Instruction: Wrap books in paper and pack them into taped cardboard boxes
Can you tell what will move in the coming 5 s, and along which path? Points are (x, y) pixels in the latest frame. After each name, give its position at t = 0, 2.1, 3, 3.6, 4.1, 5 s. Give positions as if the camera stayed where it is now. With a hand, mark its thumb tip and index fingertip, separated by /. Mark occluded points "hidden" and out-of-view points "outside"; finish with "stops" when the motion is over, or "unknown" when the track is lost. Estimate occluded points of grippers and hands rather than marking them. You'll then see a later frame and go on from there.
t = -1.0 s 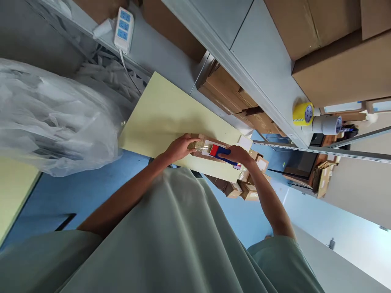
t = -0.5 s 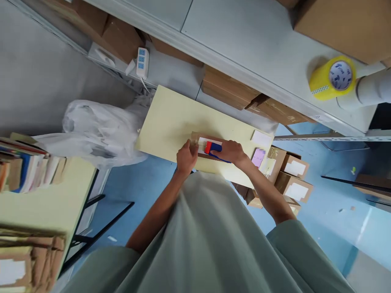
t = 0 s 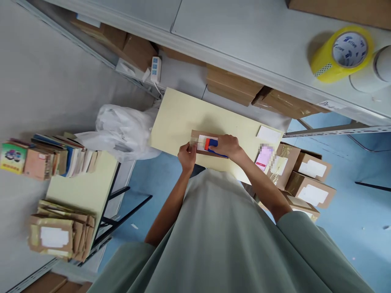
small cardboard box: (209, 144) (214, 145) (202, 128) (202, 130) (203, 123) (203, 124)
orange and blue tape dispenser: (218, 146) hidden (238, 147) (236, 151) (233, 145) (235, 141)
left hand: (193, 144)/(193, 152) (195, 145)/(197, 146) (187, 144)/(185, 144) (225, 131)/(225, 119) (222, 125)/(225, 113) (223, 126)/(226, 115)

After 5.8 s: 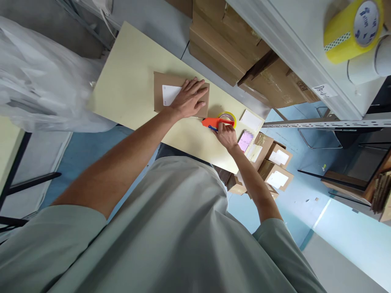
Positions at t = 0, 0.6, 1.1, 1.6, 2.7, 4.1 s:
small cardboard box: (180, 95) (166, 91) (168, 93) (166, 92) (155, 98) (158, 95)
orange and blue tape dispenser: (219, 123) (190, 129) (214, 115) (197, 120) (207, 110) (205, 107)
left hand: (206, 104)/(211, 90) (195, 116)/(201, 111) (192, 116)/(197, 112) (182, 83)/(173, 67) (180, 100)/(183, 103) (181, 118)/(187, 112)
right hand: (212, 129)/(218, 123) (185, 135)/(184, 134) (207, 120)/(213, 114) (196, 125)/(196, 119) (202, 116)/(206, 112) (205, 114)/(204, 109)

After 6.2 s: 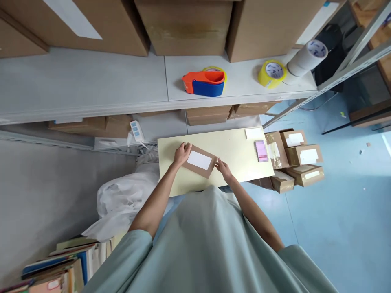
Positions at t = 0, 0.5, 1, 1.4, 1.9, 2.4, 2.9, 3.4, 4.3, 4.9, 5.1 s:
small cardboard box: (199, 160) (221, 154) (224, 158) (224, 159) (225, 149) (222, 153) stops
white adhesive label: (254, 133) (254, 133) (254, 133) (254, 133) (254, 133) (254, 133) (254, 133) (251, 132) (252, 129) (240, 131) (238, 132)
left hand: (190, 145)/(187, 143) (204, 153)/(203, 153) (212, 162)/(210, 167) (216, 160)/(211, 167) (217, 162)/(211, 159) (207, 167)/(199, 156) (247, 137)/(248, 136) (244, 140)/(244, 136) (248, 131)/(248, 131) (234, 126)/(233, 130) (232, 127)/(232, 131)
right hand: (218, 156)/(214, 160) (242, 156)/(236, 155) (237, 153)/(236, 153) (235, 155)/(232, 154) (242, 156)/(238, 146) (243, 159)/(238, 151) (259, 137)/(258, 135) (258, 135)/(257, 134) (259, 127)/(256, 130) (247, 126)/(248, 132) (245, 126)/(245, 132)

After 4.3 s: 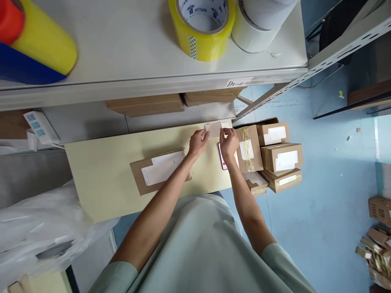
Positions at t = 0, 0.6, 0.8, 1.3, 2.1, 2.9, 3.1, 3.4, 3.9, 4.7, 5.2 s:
white adhesive label: (213, 129) (197, 132) (195, 133) (195, 132) (168, 153) (184, 198) (184, 203) (172, 212) (168, 255) (144, 234) (94, 222)
label backing paper: hidden hidden hidden hidden hidden hidden hidden hidden hidden (135, 227) (43, 224)
left hand: (208, 132)/(209, 131) (185, 126)/(186, 130) (184, 127)/(185, 131) (184, 127)/(185, 132) (160, 166)/(167, 161) (178, 243)/(179, 230) (177, 246)/(177, 234) (174, 253)/(175, 242) (169, 262)/(175, 255) (126, 250)/(131, 244) (8, 249)/(21, 243)
right hand: (221, 128)/(219, 131) (208, 123)/(208, 133) (207, 122)/(206, 132) (206, 124)/(207, 133) (199, 126)/(197, 146) (180, 233)/(189, 219) (178, 240)/(188, 224) (168, 249)/(184, 231) (174, 270)/(174, 261) (150, 236)/(161, 232) (89, 238)/(120, 227)

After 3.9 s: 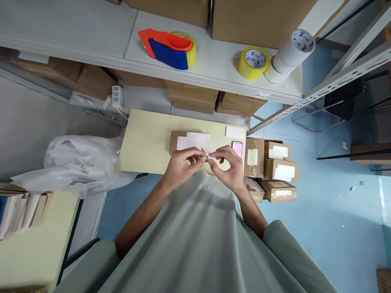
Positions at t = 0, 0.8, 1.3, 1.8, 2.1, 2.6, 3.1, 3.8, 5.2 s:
white adhesive label: (206, 155) (186, 153) (165, 134) (137, 136) (141, 136) (150, 137) (183, 144) (186, 147) (190, 145)
label backing paper: hidden (181, 150) (118, 141) hidden hidden hidden hidden hidden hidden
left hand: (206, 158)/(207, 160) (173, 159)/(174, 160) (97, 146)/(101, 148) unknown
right hand: (210, 159)/(208, 158) (195, 149)/(197, 155) (174, 132)/(181, 139) (141, 132)/(151, 143) (141, 133)/(151, 143) (154, 136)/(160, 143) (171, 151)/(171, 155) (202, 149)/(203, 153) (202, 144)/(203, 149)

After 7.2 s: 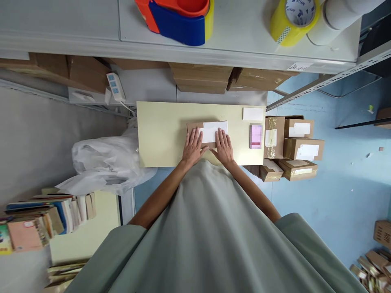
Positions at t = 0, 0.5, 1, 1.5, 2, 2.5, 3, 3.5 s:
small cardboard box: (207, 134) (207, 134) (207, 134) (207, 134) (207, 134) (209, 148) (222, 178) (258, 187)
white adhesive label: (208, 135) (207, 135) (206, 135) (206, 135) (209, 132) (209, 147) (222, 166) (257, 175)
left hand: (207, 146)/(202, 131) (208, 149)/(203, 132) (203, 149)/(201, 132) (201, 151)/(201, 132) (202, 148)/(203, 130) (203, 161)/(201, 149) (207, 177)/(195, 168) (240, 182)/(235, 181)
right hand: (210, 147)/(216, 131) (207, 152)/(205, 135) (207, 148)/(209, 130) (206, 145)/(201, 131) (211, 143)/(216, 124) (223, 157)/(227, 143) (237, 180)/(244, 170) (277, 186)/(273, 181)

